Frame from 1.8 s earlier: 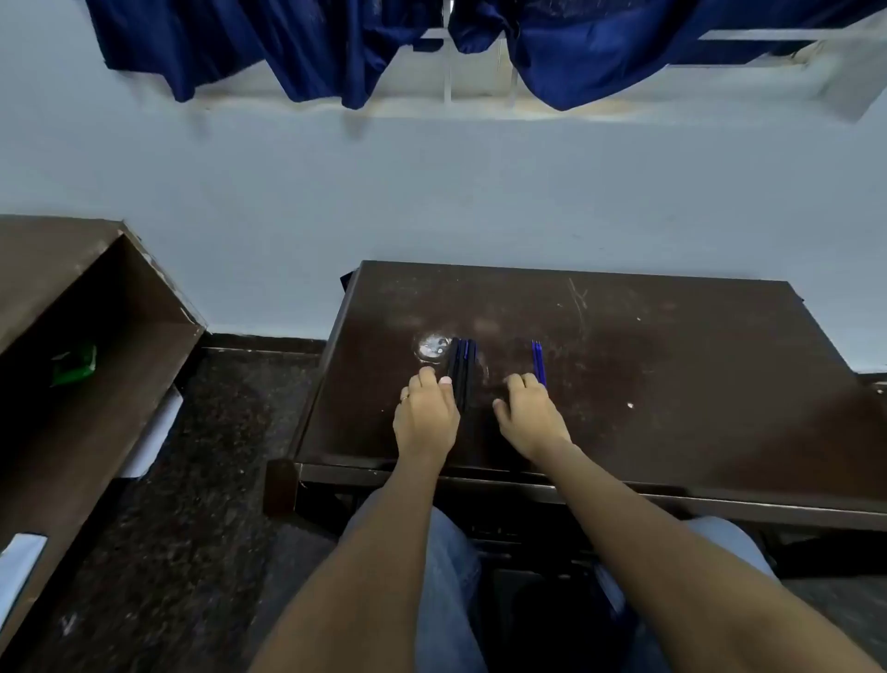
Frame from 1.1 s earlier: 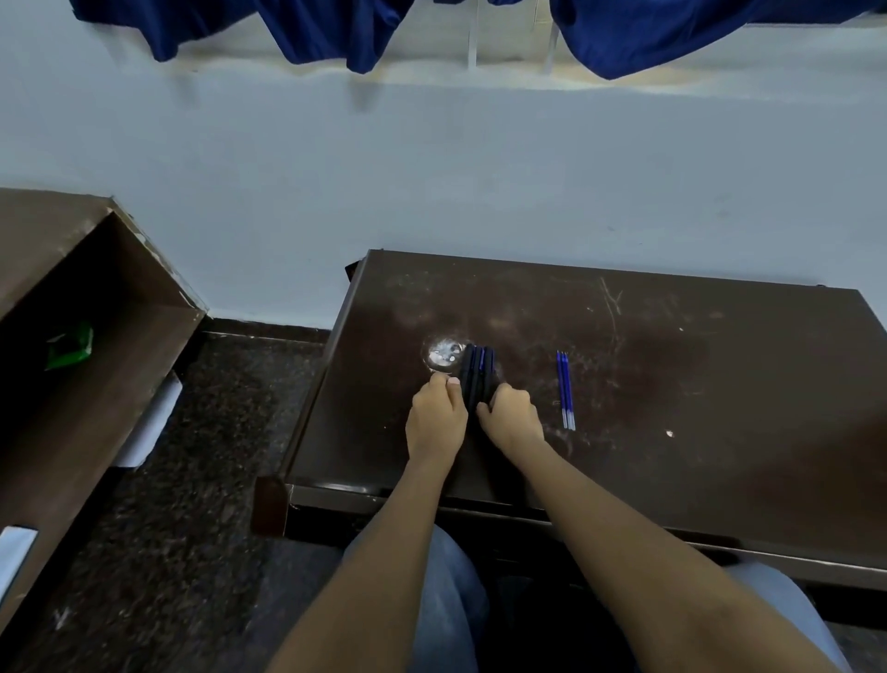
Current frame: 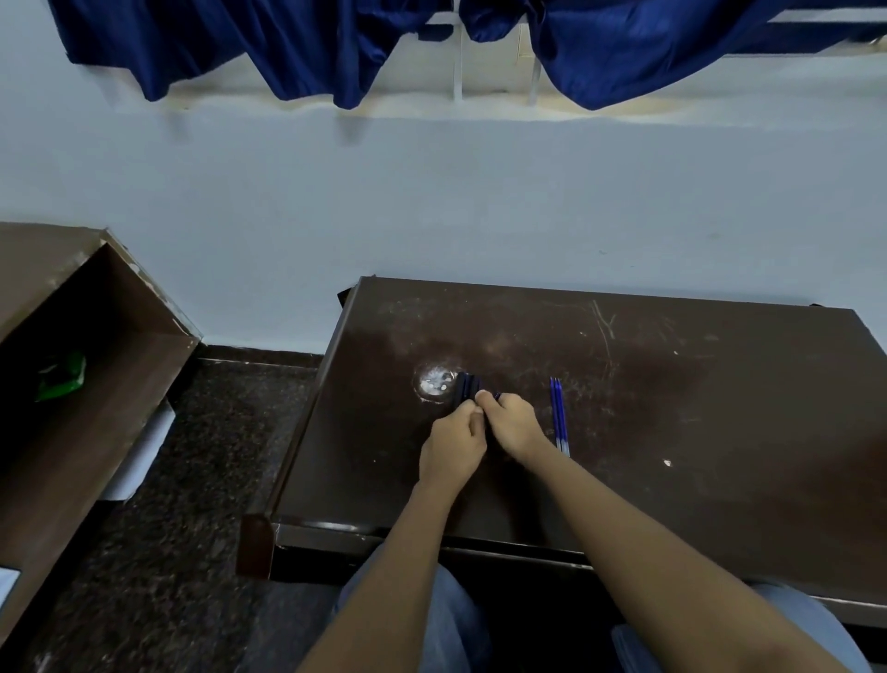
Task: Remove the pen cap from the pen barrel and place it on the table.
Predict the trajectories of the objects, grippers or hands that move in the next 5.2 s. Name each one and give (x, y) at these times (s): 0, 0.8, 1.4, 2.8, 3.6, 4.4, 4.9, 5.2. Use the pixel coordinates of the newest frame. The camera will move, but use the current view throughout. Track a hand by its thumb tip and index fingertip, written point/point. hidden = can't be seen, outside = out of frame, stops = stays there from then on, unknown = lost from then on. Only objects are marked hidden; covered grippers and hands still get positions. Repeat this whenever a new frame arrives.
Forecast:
black pen barrel: (478, 411) (475, 393) (500, 379) (474, 366) (481, 366) (474, 375) stops
black pen grip with blue tip: hidden (483, 379) (523, 359) (488, 350) (496, 351) (499, 394) stops
blue ink cartridge: hidden hidden hidden hidden hidden (486, 358) (481, 356) (501, 339)
left hand: (478, 410)/(481, 427) (464, 402)/(482, 410) (494, 375)/(500, 405) (468, 355)/(485, 374) (476, 358)/(489, 369) (460, 364)/(476, 371) stops
right hand: (481, 391)/(489, 422) (490, 378)/(516, 421) (493, 355)/(512, 397) (477, 354)/(466, 338) (488, 361)/(481, 343) (508, 404)/(499, 398) (482, 363)/(469, 362) (504, 326)/(500, 321)

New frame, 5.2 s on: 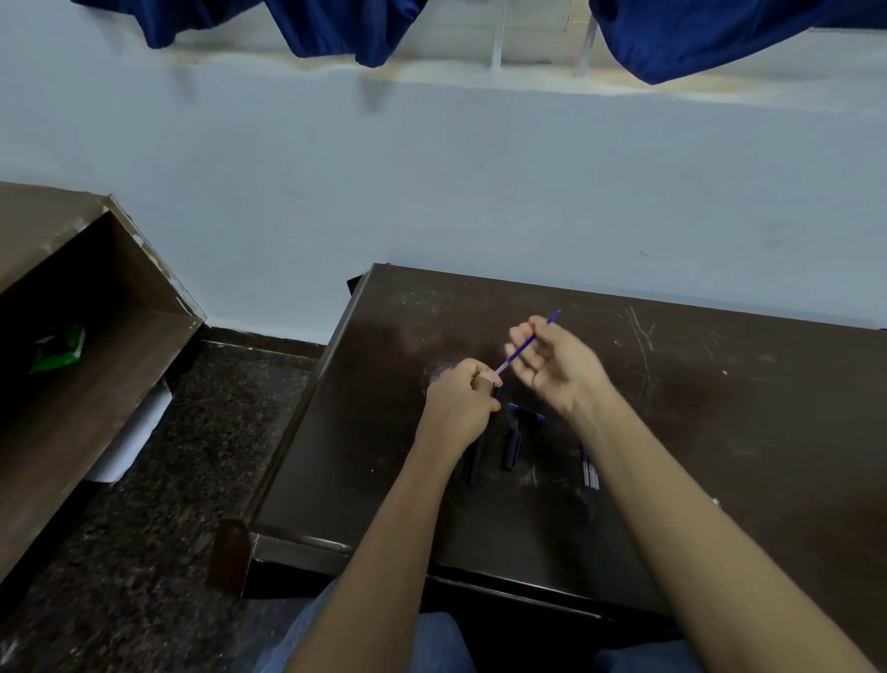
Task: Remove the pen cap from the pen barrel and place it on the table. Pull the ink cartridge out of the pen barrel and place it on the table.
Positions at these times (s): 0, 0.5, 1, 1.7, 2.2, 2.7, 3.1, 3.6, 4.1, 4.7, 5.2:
black pen barrel: (493, 376) hidden hidden hidden hidden (495, 373) (502, 378) (512, 385) (522, 392) (513, 377) (495, 350)
black pen grip with blue tip: (527, 412) (527, 412) (527, 412) (527, 412) (508, 422) (506, 434) stops
blue ink cartridge: (528, 341) (492, 343) (490, 345) (518, 358) stops
blue ink cartridge: hidden hidden hidden hidden hidden hidden (582, 438) (578, 439) (601, 345) (572, 335) (511, 331)
left hand: (482, 374)/(503, 380) (479, 369)/(500, 379) (478, 369)/(499, 377) (471, 373)/(485, 376) (473, 373)/(486, 374) (483, 373)/(501, 376) (499, 378)/(514, 385) (506, 380)/(523, 389) (514, 376)/(537, 399) (502, 365)/(529, 385) (484, 345)/(516, 359)
right hand: (532, 326)/(529, 320) (509, 342)/(491, 342) (506, 345)/(491, 340) (529, 367)/(521, 364) (526, 416)/(508, 414) (530, 404)/(511, 408) (584, 419)/(591, 421) (582, 429)/(595, 422) (600, 343)/(588, 358) (565, 340)/(562, 339) (529, 379)/(515, 380)

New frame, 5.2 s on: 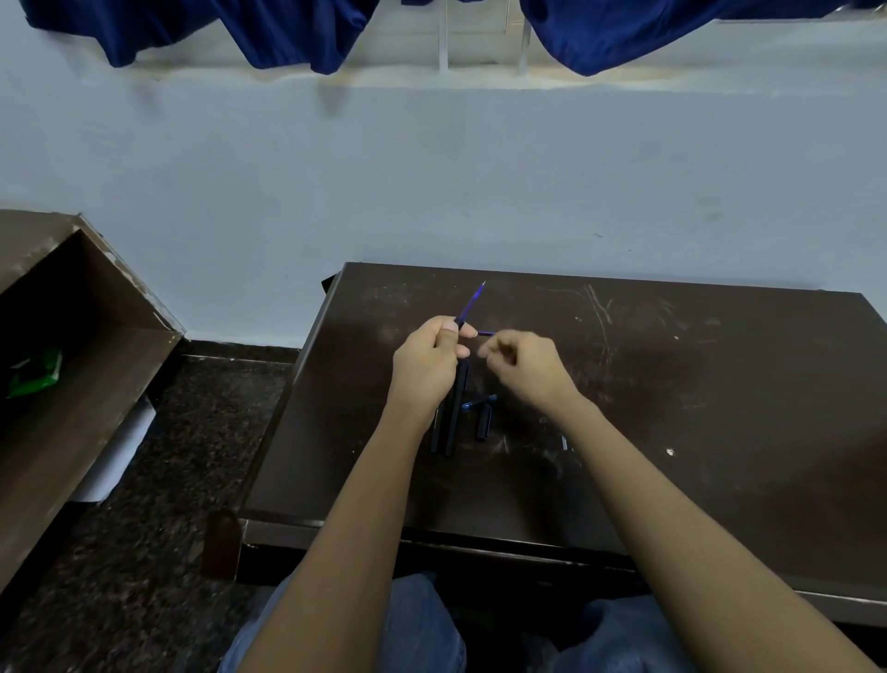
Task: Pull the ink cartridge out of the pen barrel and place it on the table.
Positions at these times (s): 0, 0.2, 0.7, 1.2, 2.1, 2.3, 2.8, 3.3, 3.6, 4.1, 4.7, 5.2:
black pen barrel: (456, 325) (456, 325) (464, 330) (476, 335) (481, 324) (482, 327) (480, 326) (478, 327) (482, 325) (474, 333) (483, 320) (480, 329)
black pen grip with blue tip: (480, 401) (480, 401) (472, 404) (532, 285) (533, 273) (523, 282) (505, 298) stops
blue ink cartridge: (468, 305) (470, 306) (479, 312) (494, 317) (499, 306) (495, 315) hidden hidden hidden hidden hidden hidden
left hand: (446, 321)/(476, 331) (445, 321)/(474, 332) (449, 326)/(473, 332) (464, 326)/(486, 336) (472, 315)/(489, 326) (476, 320)/(490, 329) (468, 325)/(482, 336) (462, 313)/(477, 335) (469, 312)/(469, 334) (464, 312)/(476, 338) (471, 309)/(469, 325) (468, 318)/(484, 341)
right hand: (493, 353)/(480, 355) (486, 392)/(477, 389) (483, 397)/(475, 391) (525, 290)/(521, 286) (524, 278)/(521, 271) (518, 285)/(512, 279) (502, 304)/(495, 296) (496, 310)/(491, 302) stops

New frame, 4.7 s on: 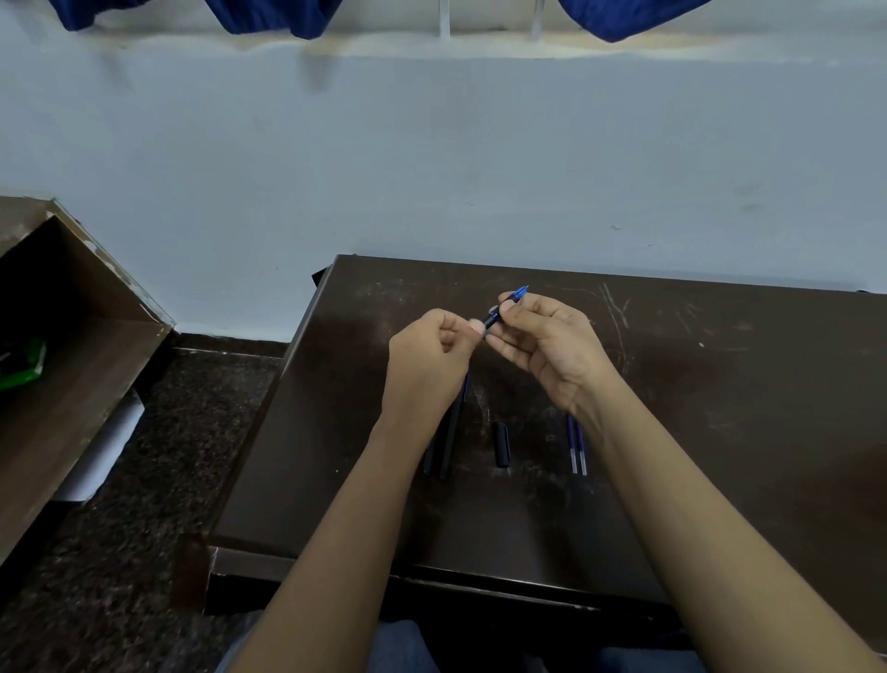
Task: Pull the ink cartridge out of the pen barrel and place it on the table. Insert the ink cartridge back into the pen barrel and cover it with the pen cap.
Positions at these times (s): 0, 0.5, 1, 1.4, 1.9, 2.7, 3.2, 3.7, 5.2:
black pen barrel: (484, 329) (480, 339) (490, 337) (495, 333) (483, 341) (460, 351) (472, 351) (481, 344) (471, 373)
black pen cap with blue clip: (502, 444) (502, 444) (502, 444) (502, 444) (502, 444) (501, 390) (528, 309) (533, 305) (497, 345)
black pen grip with blue tip: (509, 303) (506, 307) (509, 307) (512, 306) (506, 313) (490, 329) (498, 333) (508, 326) hidden
left hand: (470, 316)/(467, 334) (466, 326)/(485, 351) (478, 332)/(490, 344) (479, 329)/(492, 344) (476, 336)/(499, 351) (461, 349)/(458, 349) (468, 347)/(469, 350) (472, 342)/(477, 345) (485, 379)/(471, 370)
right hand: (497, 310)/(496, 305) (496, 311)/(495, 306) (499, 311)/(497, 312) (500, 308)/(502, 315) (497, 314)/(487, 302) (501, 384)/(507, 373) (531, 306)/(542, 293) (537, 306)/(545, 289) (478, 347)/(503, 327)

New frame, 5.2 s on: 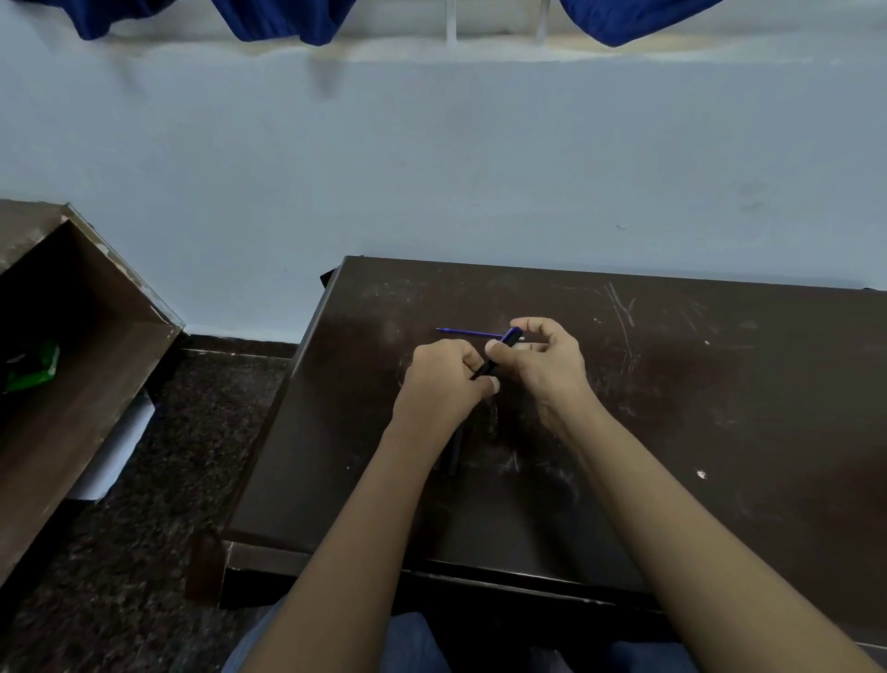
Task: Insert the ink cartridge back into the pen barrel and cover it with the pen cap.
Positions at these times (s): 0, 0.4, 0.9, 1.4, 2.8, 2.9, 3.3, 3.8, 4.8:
black pen barrel: (481, 370) (522, 423) (524, 439) stops
black pen cap with blue clip: (506, 343) (519, 377) (517, 387) stops
black pen barrel: (456, 448) (456, 448) (456, 448) (456, 448) (457, 351) (459, 358) (468, 352) (460, 360) (463, 364)
black pen cap with blue clip: hidden hidden hidden (468, 383) (476, 333) (478, 347) (490, 347) (521, 328) (479, 432)
left hand: (493, 376)/(480, 368) (491, 385)/(478, 388) (473, 370)/(474, 371) (453, 355)/(461, 360) (455, 344)/(453, 366) (461, 348)/(457, 368) (476, 340)/(466, 361) (480, 341)/(460, 373) (481, 360)/(477, 369)
right hand: (486, 346)/(510, 326) (521, 387)/(524, 360) (528, 389)/(524, 384) (528, 386)/(531, 381) (480, 345)/(475, 350) (494, 317)/(488, 352) (491, 323)/(502, 358) (533, 312)/(527, 341) (497, 309)/(509, 377)

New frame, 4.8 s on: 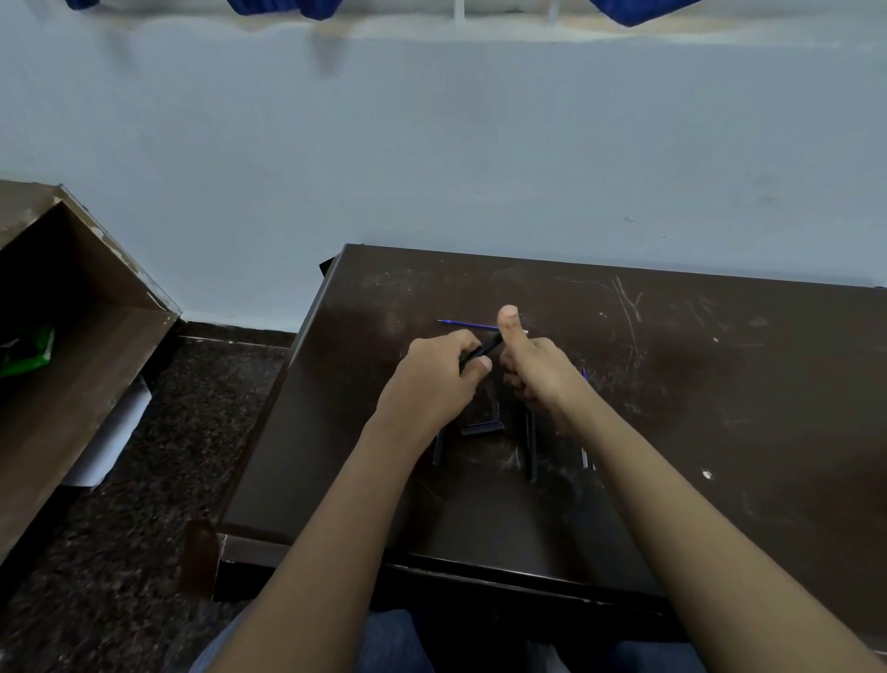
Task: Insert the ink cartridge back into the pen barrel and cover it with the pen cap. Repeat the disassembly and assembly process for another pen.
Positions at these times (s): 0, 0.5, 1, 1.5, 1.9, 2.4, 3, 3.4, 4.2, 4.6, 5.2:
black pen barrel: (467, 359) (483, 346) (483, 340) (484, 336) (483, 337) (481, 339) (481, 343) (454, 334) (453, 337) hidden hidden
black pen grip with blue tip: (489, 346) (500, 339) (505, 316) (501, 324) (501, 323) (494, 328) (511, 318) (515, 342) (477, 400) stops
blue ink cartridge: hidden hidden hidden hidden hidden hidden (491, 334) (470, 317) (472, 320) (511, 323) (543, 303)
left hand: (485, 354)/(480, 363) (486, 336)/(487, 374) (474, 328)/(486, 362) (474, 329)/(486, 361) (473, 329)/(487, 362) (476, 327)/(483, 344) (479, 333)/(486, 350) (438, 331)/(460, 346) (446, 329)/(463, 346) (457, 363)/(476, 368) (425, 356)/(451, 366)
right hand: (502, 301)/(513, 372) (497, 317)/(516, 355) (491, 318)/(483, 338) (495, 335)/(489, 309) (497, 327)/(496, 304) (496, 321)/(492, 314) (507, 330)/(506, 304) (515, 355)/(520, 334) (476, 337)/(467, 349) (515, 306)/(511, 308) (542, 326)/(527, 315)

